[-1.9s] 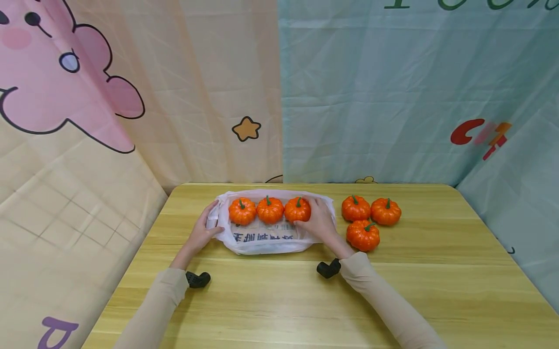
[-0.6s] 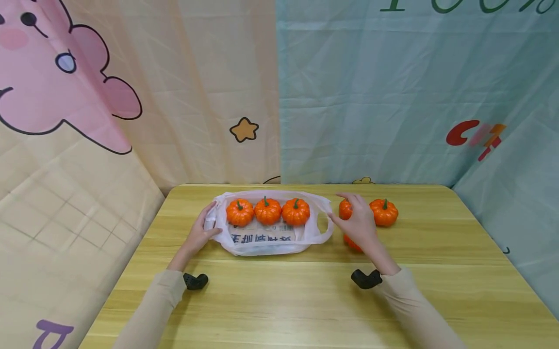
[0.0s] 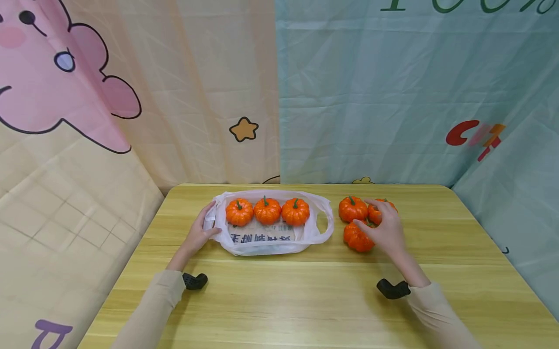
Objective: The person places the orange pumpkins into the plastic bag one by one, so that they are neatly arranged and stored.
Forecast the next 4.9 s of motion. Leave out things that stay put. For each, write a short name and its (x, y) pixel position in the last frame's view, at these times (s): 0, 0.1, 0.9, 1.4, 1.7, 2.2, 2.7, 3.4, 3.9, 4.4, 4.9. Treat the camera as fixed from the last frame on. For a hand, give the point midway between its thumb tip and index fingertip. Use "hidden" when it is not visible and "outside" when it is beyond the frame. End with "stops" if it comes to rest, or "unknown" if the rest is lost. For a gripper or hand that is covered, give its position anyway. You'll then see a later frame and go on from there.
small orange pumpkin: (381, 212) (381, 212) (381, 212) (383, 212) (383, 212) (387, 212) (392, 203) (361, 194) (322, 199) (281, 210) (256, 218)
right hand: (360, 212) (367, 212) (390, 209) (386, 211) (385, 211) (390, 211) (394, 203) (364, 196) (322, 201) (281, 213) (255, 220)

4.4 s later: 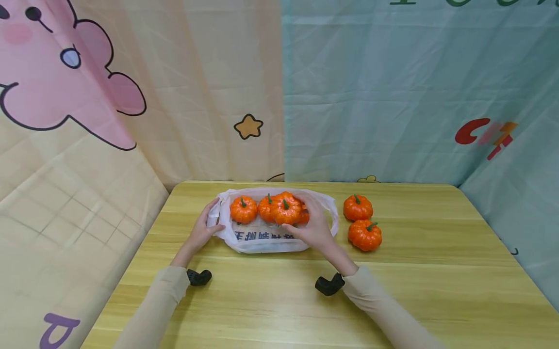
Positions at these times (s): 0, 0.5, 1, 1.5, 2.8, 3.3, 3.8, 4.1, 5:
small orange pumpkin: (286, 208) (260, 217) (250, 227) (247, 231) (242, 234) stops
right hand: (285, 211) (259, 219) (249, 227) (247, 233) (247, 233) (253, 229) (272, 219) (288, 212) (342, 210)

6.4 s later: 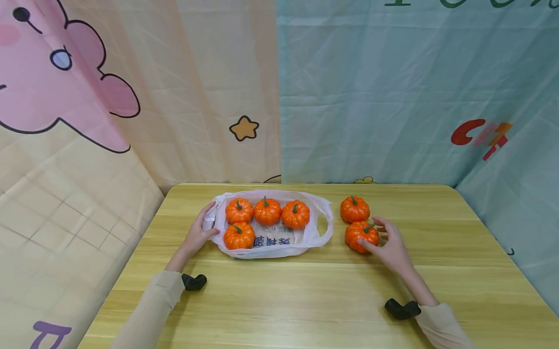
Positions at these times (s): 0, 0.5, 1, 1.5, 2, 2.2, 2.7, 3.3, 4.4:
small orange pumpkin: (362, 237) (362, 236) (362, 236) (361, 237) (361, 232) (359, 227) (342, 220) (318, 216) (280, 223)
right hand: (365, 230) (365, 232) (363, 233) (364, 234) (363, 231) (362, 227) (343, 220) (319, 219) (279, 225)

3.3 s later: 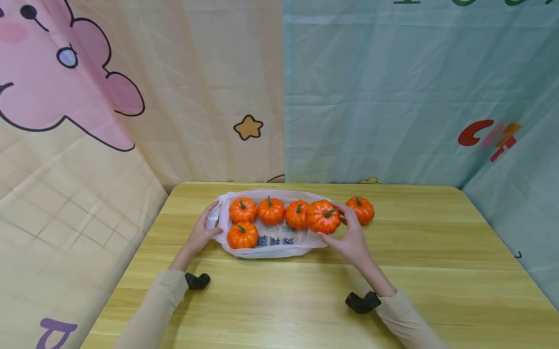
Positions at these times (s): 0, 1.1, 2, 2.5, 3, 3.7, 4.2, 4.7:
small orange pumpkin: (323, 217) (284, 223) (274, 232) (275, 235) stops
right hand: (324, 219) (283, 225) (273, 232) (273, 236) (275, 236) (279, 234) (297, 227) (330, 219)

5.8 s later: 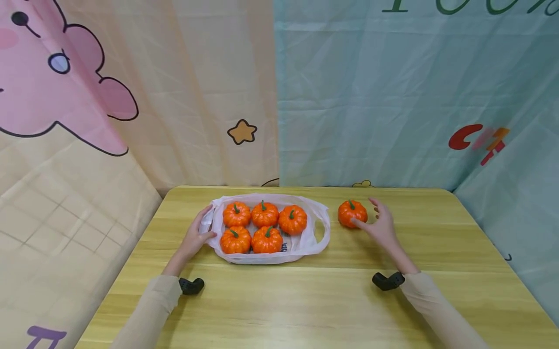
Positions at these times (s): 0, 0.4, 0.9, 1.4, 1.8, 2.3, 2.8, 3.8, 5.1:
small orange pumpkin: (352, 214) (352, 214) (352, 214) (354, 215) (355, 218) (356, 212) (336, 207) (297, 238) (298, 240)
right hand: (360, 209) (355, 211) (353, 212) (355, 213) (355, 216) (356, 211) (336, 209) (297, 240) (296, 241)

